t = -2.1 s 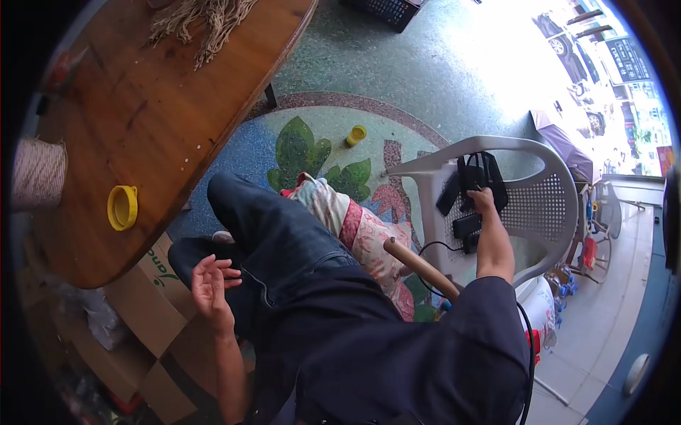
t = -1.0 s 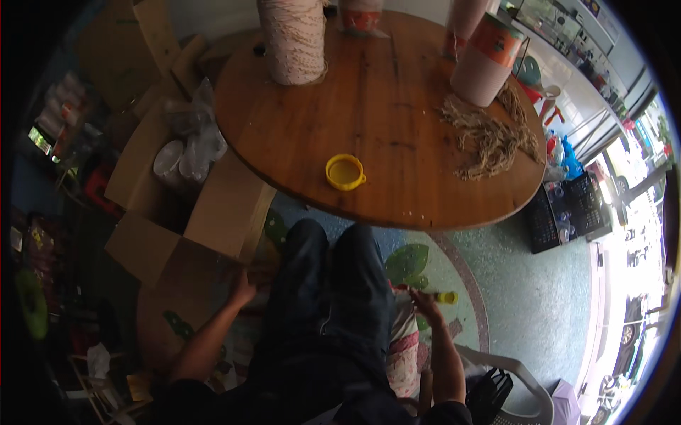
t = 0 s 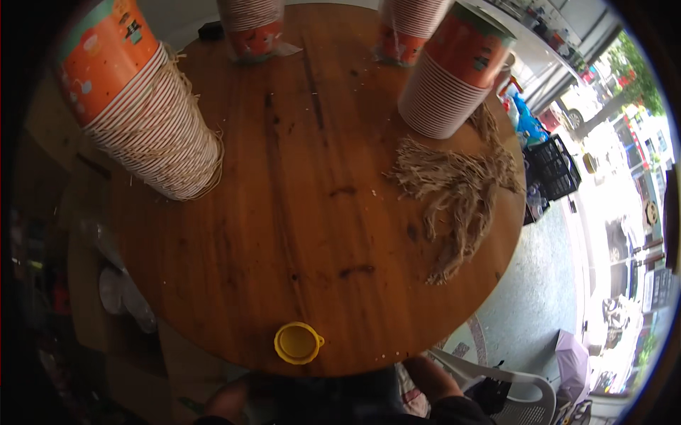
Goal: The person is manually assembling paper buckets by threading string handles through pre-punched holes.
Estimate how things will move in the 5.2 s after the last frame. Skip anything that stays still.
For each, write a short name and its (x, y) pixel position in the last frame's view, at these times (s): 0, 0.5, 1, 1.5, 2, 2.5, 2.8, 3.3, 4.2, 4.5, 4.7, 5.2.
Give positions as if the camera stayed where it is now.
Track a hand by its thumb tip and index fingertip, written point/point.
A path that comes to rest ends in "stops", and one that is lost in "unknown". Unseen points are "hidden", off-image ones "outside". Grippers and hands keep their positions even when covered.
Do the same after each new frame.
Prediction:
yellow plastic lid: (298, 343) (298, 343) (298, 343) (298, 343) (298, 343) (298, 343) (298, 343) (523, 395) outside outside outside outside
left hand: (251, 351)/(254, 342) (261, 358)/(259, 351) outside outside outside outside outside/(348, 424) (240, 318)/(236, 295) (243, 312)/(239, 289) (234, 307)/(230, 284) (235, 299)/(230, 277) (258, 315)/(253, 295)
right hand: (380, 341)/(380, 333) (390, 308)/(392, 300) (419, 297)/(422, 292) (443, 288)/(444, 282) (440, 354)/(445, 349) (292, 342)/(298, 304) (362, 342)/(399, 309) (522, 388)/(532, 397) outside outside outside (496, 416)/(496, 417)

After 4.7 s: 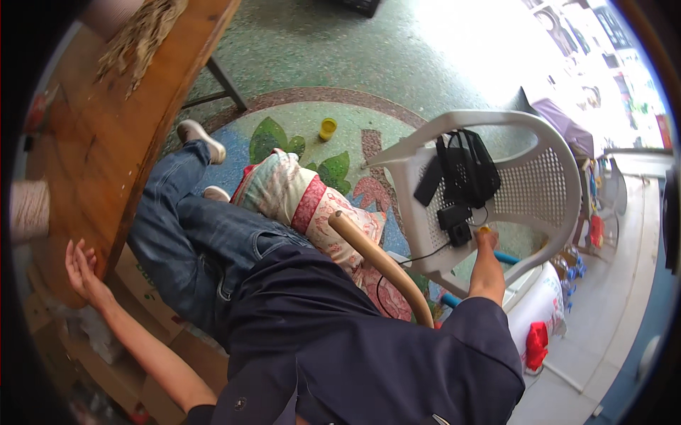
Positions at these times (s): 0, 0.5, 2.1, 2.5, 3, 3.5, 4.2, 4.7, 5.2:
left hand: (78, 249)/(74, 239) (76, 241)/(74, 232) (95, 236)/(103, 241) (77, 219)/(86, 218) unknown
right hand: (476, 230)/(496, 231) (498, 201)/(499, 202) unknown

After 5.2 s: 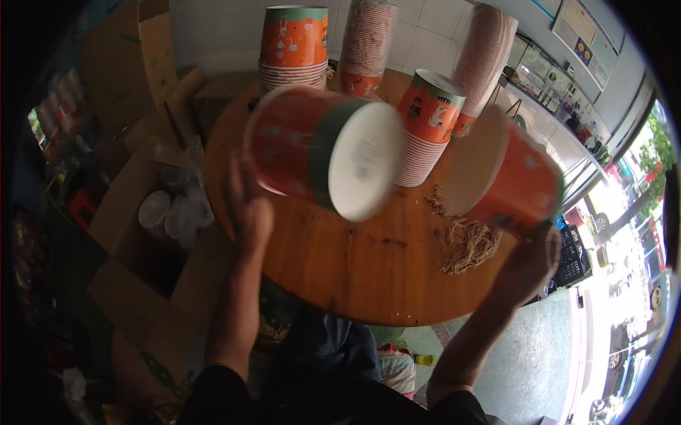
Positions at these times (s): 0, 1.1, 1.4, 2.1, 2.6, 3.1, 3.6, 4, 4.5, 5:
orange paper bucket: (322, 151) (351, 215) (349, 217) (349, 217) (349, 217) (349, 217) (347, 211) (348, 225) (359, 248) (368, 247)
orange paper bucket: (503, 175) (428, 133) stops
twine string: hidden hidden hidden (457, 264) (436, 275) (421, 282) (428, 278) (428, 263) (402, 222) (420, 240)
left hand: (242, 155)/(260, 156) (355, 258)/(352, 231) (370, 284)/(368, 266) (384, 290)/(386, 275) (390, 306)/(394, 280) (377, 297)/(375, 298) (359, 242)/(362, 221) (336, 216)/(343, 204) (357, 227)/(364, 217) (376, 224)/(378, 218)
right hand: (538, 221)/(539, 214) (464, 185)/(463, 184) (463, 239)/(465, 232) (457, 256)/(456, 255) (401, 301)/(413, 299) (386, 307)/(386, 297) (394, 289)/(393, 287) (383, 273)/(382, 270) (403, 225)/(399, 225) (414, 220)/(409, 220)

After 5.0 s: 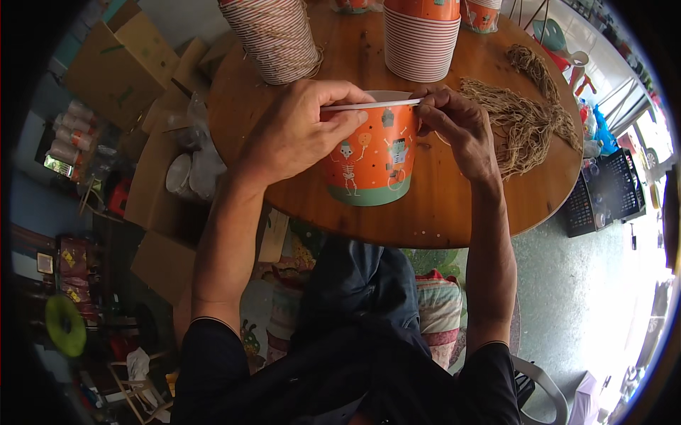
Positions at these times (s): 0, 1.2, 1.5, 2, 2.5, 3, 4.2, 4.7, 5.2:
orange paper bucket: (368, 149) (362, 154) (357, 139) (364, 135) (363, 135) (364, 135) (358, 133) (365, 142) (354, 136)
twine string: (438, 134) (414, 113) (441, 160) (454, 181) (452, 181) (452, 181) (464, 170) (390, 140) (414, 151)
left hand: (363, 115)/(370, 108) (353, 147)/(350, 126) (368, 171)/(362, 155) (375, 180)/(374, 151) (377, 181)/(375, 150) (376, 184)/(376, 152) (372, 145)/(370, 145) (373, 120)/(376, 115) (403, 152)/(399, 148)
right hand: (425, 108)/(419, 110) (419, 122)/(415, 123) (442, 169)/(442, 165) (402, 187)/(406, 186) (399, 186)/(403, 181) (399, 180)/(402, 177) (398, 176)/(398, 135) (383, 158)/(377, 164) (383, 175)/(385, 165)

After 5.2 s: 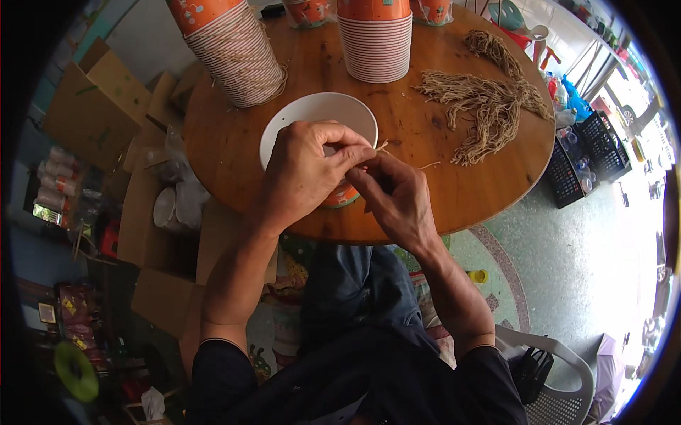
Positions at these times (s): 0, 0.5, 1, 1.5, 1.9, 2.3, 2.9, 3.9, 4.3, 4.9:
orange paper bucket: (321, 143) (353, 154) (362, 156) stops
twine string: (381, 148) (404, 171) (416, 183) (418, 172) (417, 180) (417, 171) (405, 193) (391, 196) (393, 191) (393, 189)
left hand: (370, 150)/(367, 147) (392, 168)/(392, 168) (403, 183)/(404, 187) (395, 179)/(395, 187) (396, 183)/(398, 191) (402, 177)/(401, 183) (406, 203)/(414, 181) (391, 181)/(387, 182) (392, 184)/(389, 185) (384, 181)/(386, 175)
right hand: (356, 176)/(357, 167) (426, 157)/(419, 150) (432, 162)/(416, 153) (442, 179)/(436, 164) (435, 189)/(421, 163) (418, 193)/(419, 181) (419, 201)/(414, 194) (399, 199)/(399, 198) (394, 202)/(400, 192) (398, 200)/(403, 193)

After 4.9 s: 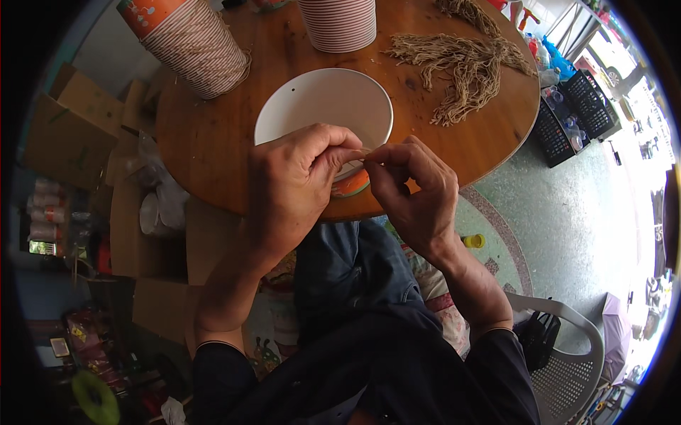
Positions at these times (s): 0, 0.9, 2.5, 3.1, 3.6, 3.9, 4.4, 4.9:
orange paper bucket: (325, 127) (325, 127) (325, 127) (325, 127) (319, 118) (312, 114) (325, 63) (333, 76)
twine string: (364, 155) (371, 155) (397, 167) (404, 141) (399, 124) (446, 131) (428, 101) (433, 85)
left hand: (353, 148)/(353, 141) (367, 143)/(361, 151) (381, 159)/(384, 153) (360, 169)/(361, 172) (252, 142)/(268, 125) (394, 178)/(402, 148) (364, 112)/(362, 81) (290, 88)/(294, 85)
right hand: (372, 168)/(376, 159) (377, 161)/(380, 149) (407, 170)/(411, 165) (446, 103)/(443, 99) (538, 141)/(528, 107) (509, 136)/(512, 76) (505, 127)/(506, 90) (574, 121)/(562, 73)

